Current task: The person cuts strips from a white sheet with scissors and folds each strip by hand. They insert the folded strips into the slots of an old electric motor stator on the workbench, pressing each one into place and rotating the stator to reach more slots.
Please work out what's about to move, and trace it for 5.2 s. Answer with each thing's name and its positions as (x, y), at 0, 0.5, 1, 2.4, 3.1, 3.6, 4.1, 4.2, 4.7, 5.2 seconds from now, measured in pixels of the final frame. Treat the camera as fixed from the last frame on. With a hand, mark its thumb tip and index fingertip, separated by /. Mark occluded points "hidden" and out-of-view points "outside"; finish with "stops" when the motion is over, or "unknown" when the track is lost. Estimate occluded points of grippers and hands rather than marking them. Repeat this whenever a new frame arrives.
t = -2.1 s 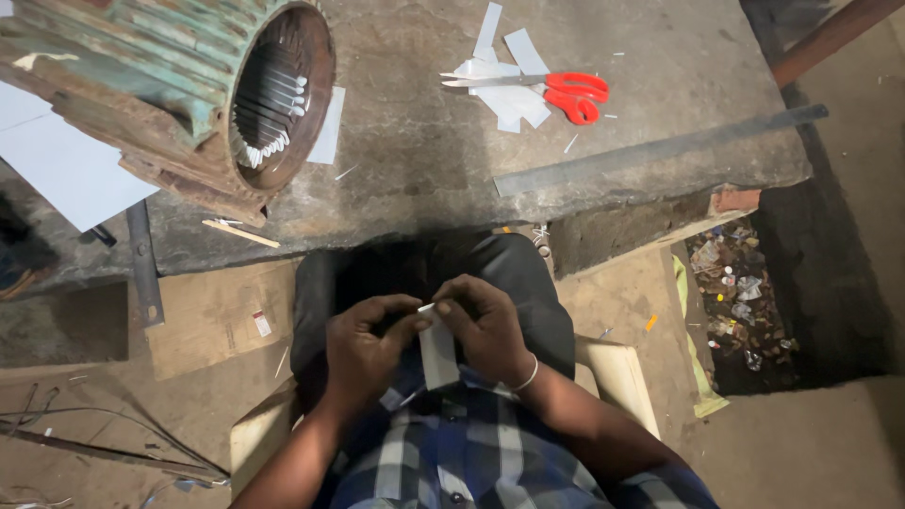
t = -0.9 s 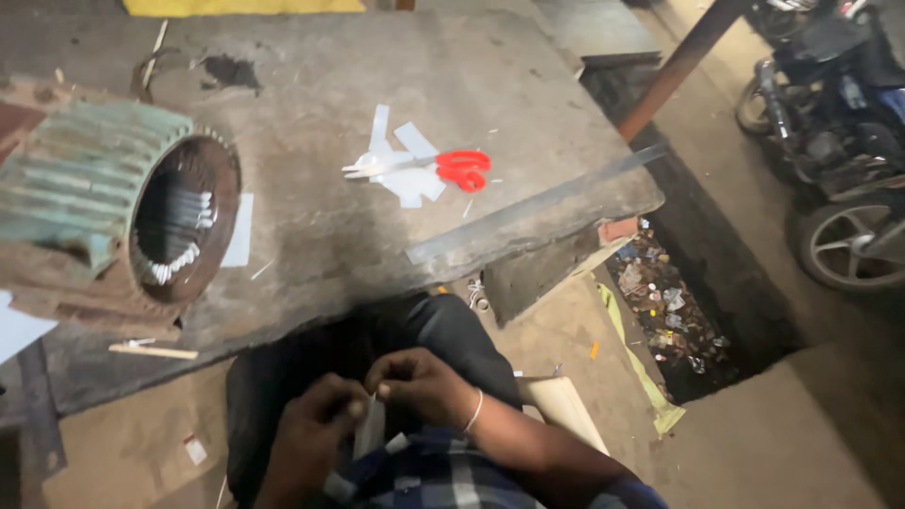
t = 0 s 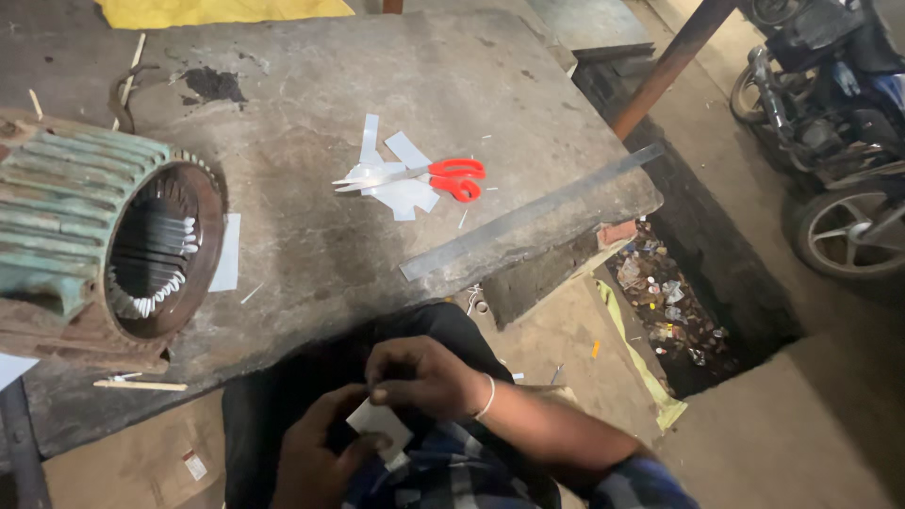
red-handled scissors: (428, 173) (430, 174) (424, 166) (371, 383) (393, 362) (413, 186) stops
white insulation strip: (379, 426) (352, 368) (317, 333) (302, 343) (323, 350) (326, 366) (388, 368) (384, 395) (395, 408) (399, 415)
left hand: (373, 431)/(368, 399) (387, 360)/(373, 343) (350, 328)/(328, 306) (331, 336)/(316, 329) (344, 342)/(333, 329) (374, 369)/(331, 356) (358, 358)/(361, 329) (368, 360)/(367, 341) (383, 376)/(382, 362) (391, 383)/(390, 373)
right hand: (378, 406)/(378, 399) (465, 187)/(459, 169) (458, 173)/(450, 159) (378, 426)/(379, 421) (399, 404)/(394, 394) (450, 182)/(438, 167) (395, 344)/(393, 321) (398, 356)/(396, 341) (409, 371)/(401, 356) (412, 371)/(409, 370)

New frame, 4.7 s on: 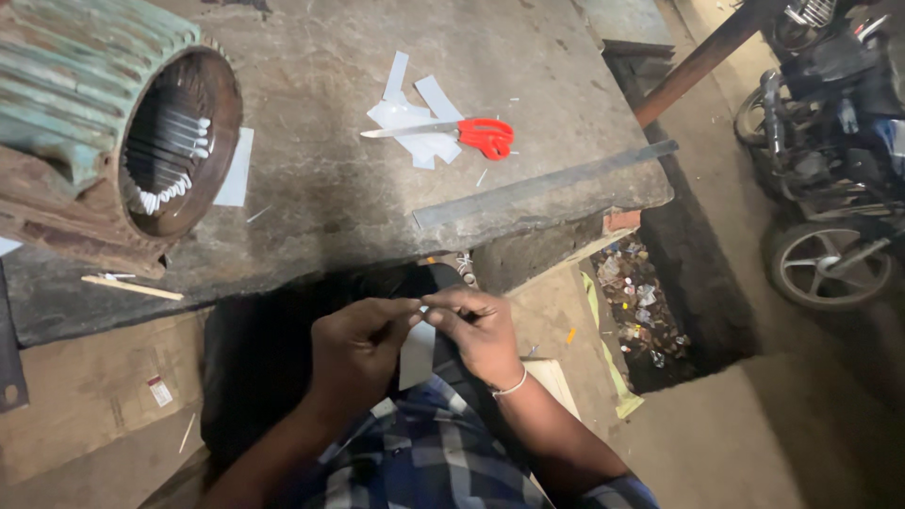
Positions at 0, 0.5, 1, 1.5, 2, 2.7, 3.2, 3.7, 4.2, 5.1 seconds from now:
long steel ruler: (546, 182) (546, 182) (546, 182) (546, 182) (546, 182) (546, 182) (574, 166) (569, 195) (561, 190) (589, 186)
white insulation strip: (417, 351) (421, 358) (417, 349) (413, 349) (415, 366) (441, 306) (379, 232) (405, 225) (410, 224) (409, 231)
left hand: (411, 316)/(411, 302) (420, 323)/(419, 313) (421, 323)/(422, 317) (419, 324)/(421, 323) (424, 340)/(425, 338) (410, 308)/(415, 299) (429, 276)/(418, 259) (438, 268)/(447, 229) (440, 266)/(445, 231) (408, 272)/(417, 254)
right hand: (431, 317)/(424, 301) (436, 317)/(432, 316) (437, 316)/(438, 317) (437, 321)/(433, 326) (448, 335)/(443, 338) (459, 305)/(456, 292) (476, 189)/(482, 174) (460, 233)/(448, 217) (454, 213)/(439, 194) (477, 209)/(471, 195)

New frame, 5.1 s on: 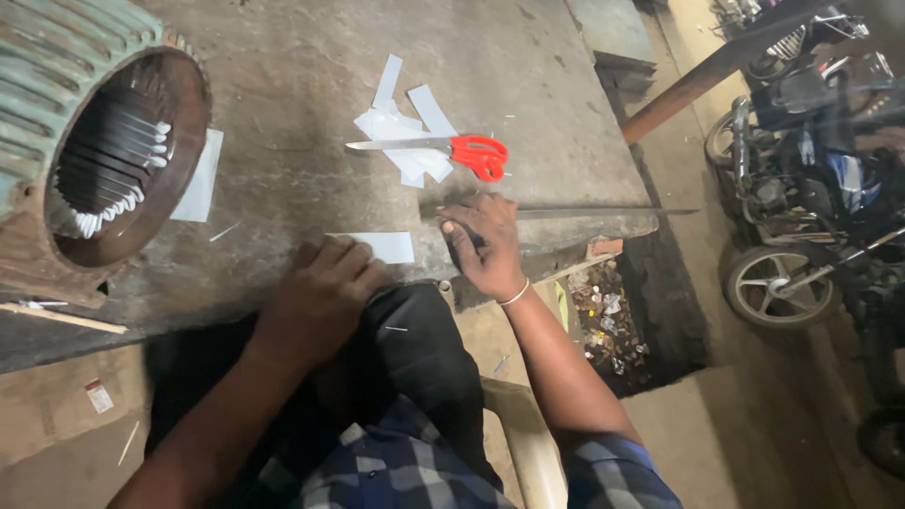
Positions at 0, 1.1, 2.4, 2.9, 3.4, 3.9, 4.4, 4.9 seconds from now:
long steel ruler: (563, 212) (540, 210) (554, 195) stops
white insulation strip: (372, 247) (373, 247) (311, 318) (224, 181) (227, 164) (195, 157) (200, 161) (175, 153)
left hand: (368, 291)/(379, 272) (388, 292)/(393, 246) (279, 335)/(271, 296) (203, 295)/(171, 250) (207, 288)/(191, 255) (209, 286)/(199, 255) (177, 294)/(164, 270) outside
right hand: (446, 227)/(442, 213) (425, 245)/(411, 224) (291, 353)/(291, 296) (202, 200)/(217, 163) (186, 165)/(187, 149) (175, 164)/(165, 141) (179, 167)/(180, 162) (175, 180)/(173, 133)

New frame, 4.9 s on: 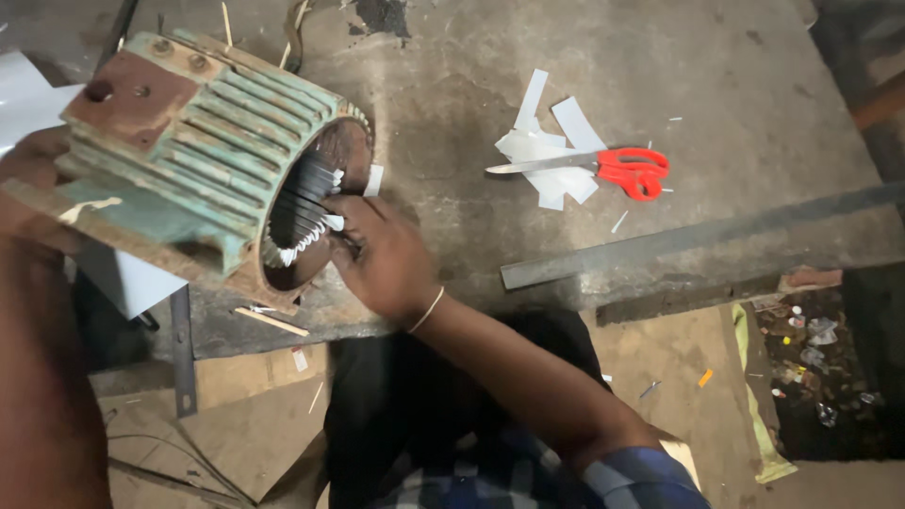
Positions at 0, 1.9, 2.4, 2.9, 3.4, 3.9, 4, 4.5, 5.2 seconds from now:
red-handled scissors: (597, 161) (597, 161) (597, 161) (596, 161) (682, 197) (538, 408) (541, 406) (544, 409) (556, 406)
white insulation strip: (577, 126) (577, 126) (604, 105) (430, 380) (400, 349) (487, 348) (495, 350) (502, 356) (508, 371)
right hand: (332, 242)/(332, 207) (626, 121)/(617, 92) (645, 88)/(635, 68) (620, 177)/(624, 151) (692, 262)/(682, 236) (548, 463)/(545, 442) (546, 458)/(548, 444) (550, 454)/(548, 446) (559, 443)/(561, 435)

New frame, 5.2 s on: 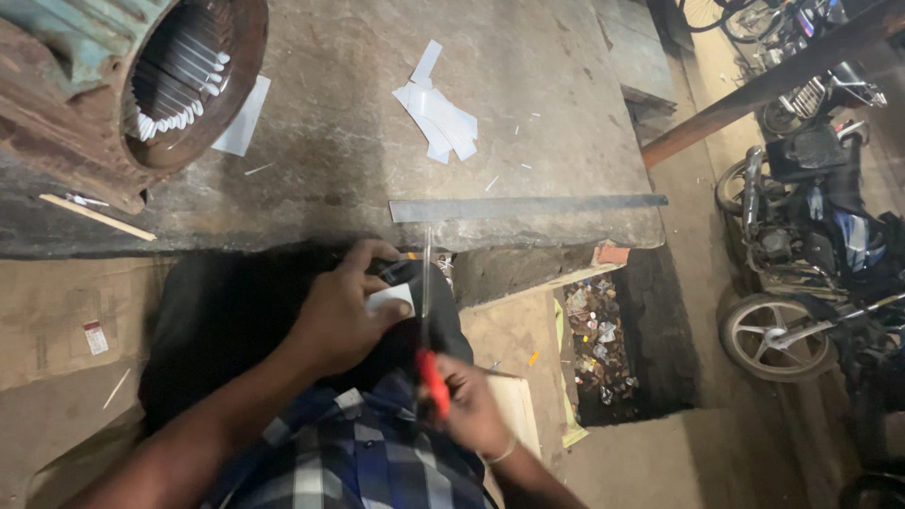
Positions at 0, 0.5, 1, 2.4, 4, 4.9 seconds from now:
red-handled scissors: (426, 348) (477, 124) (459, 122) stops
white insulation strip: (389, 300) (341, 356) (365, 370) (358, 364) (300, 339) (358, 376)
left hand: (401, 307)/(391, 258) (343, 321)/(345, 305) (347, 329)/(352, 314) (356, 328)/(354, 321) unknown
right hand: (424, 387)/(426, 380) (516, 145)/(504, 124) (373, 332)/(373, 319) (383, 322)/(379, 320) (324, 380)/(313, 355) (370, 333)/(367, 325)

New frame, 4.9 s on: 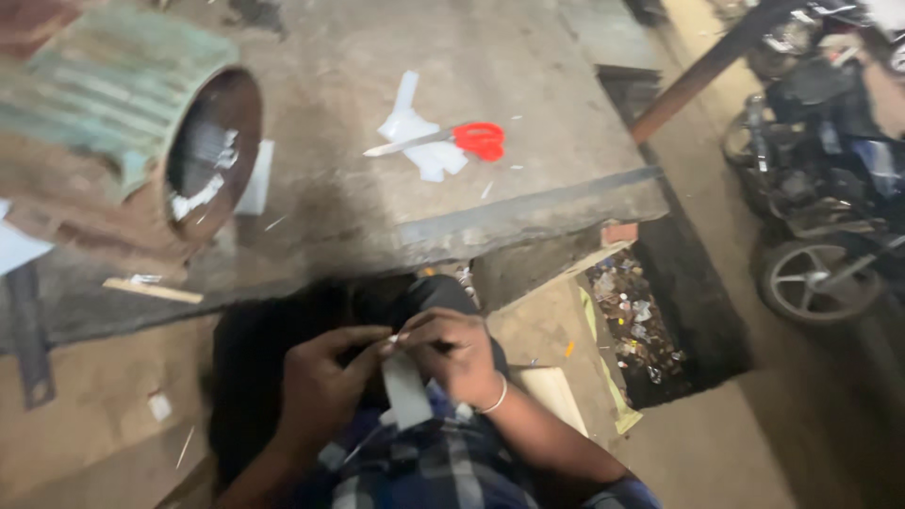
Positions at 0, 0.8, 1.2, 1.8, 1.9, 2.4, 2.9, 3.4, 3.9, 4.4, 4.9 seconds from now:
long steel ruler: (532, 205) (532, 205) (532, 205) (532, 205) (532, 205) (532, 205) (535, 202) (580, 187) (553, 197) (551, 189) (568, 194)
white insulation strip: (406, 387) (396, 389) (401, 379) (386, 377) (388, 377) (394, 390) (362, 252) (393, 237) (403, 228) (404, 229) (420, 224)
left hand: (386, 346)/(383, 333) (388, 351)/(392, 342) (391, 345)/(388, 336) (382, 340)/(389, 346) (382, 341)/(389, 347) (399, 367)/(400, 367) (380, 287)/(388, 271) (437, 285)/(429, 249) (428, 272)/(438, 234) (426, 270)/(430, 232) (435, 274)/(439, 251)
right hand: (410, 346)/(405, 339) (409, 347)/(405, 344) (412, 340)/(410, 337) (408, 343)/(400, 342) (407, 341)/(399, 338) (414, 356)/(414, 355) (426, 247)/(418, 209) (481, 202)/(481, 189) (444, 223)/(431, 204) (444, 226)/(434, 209) (467, 218)/(465, 202)

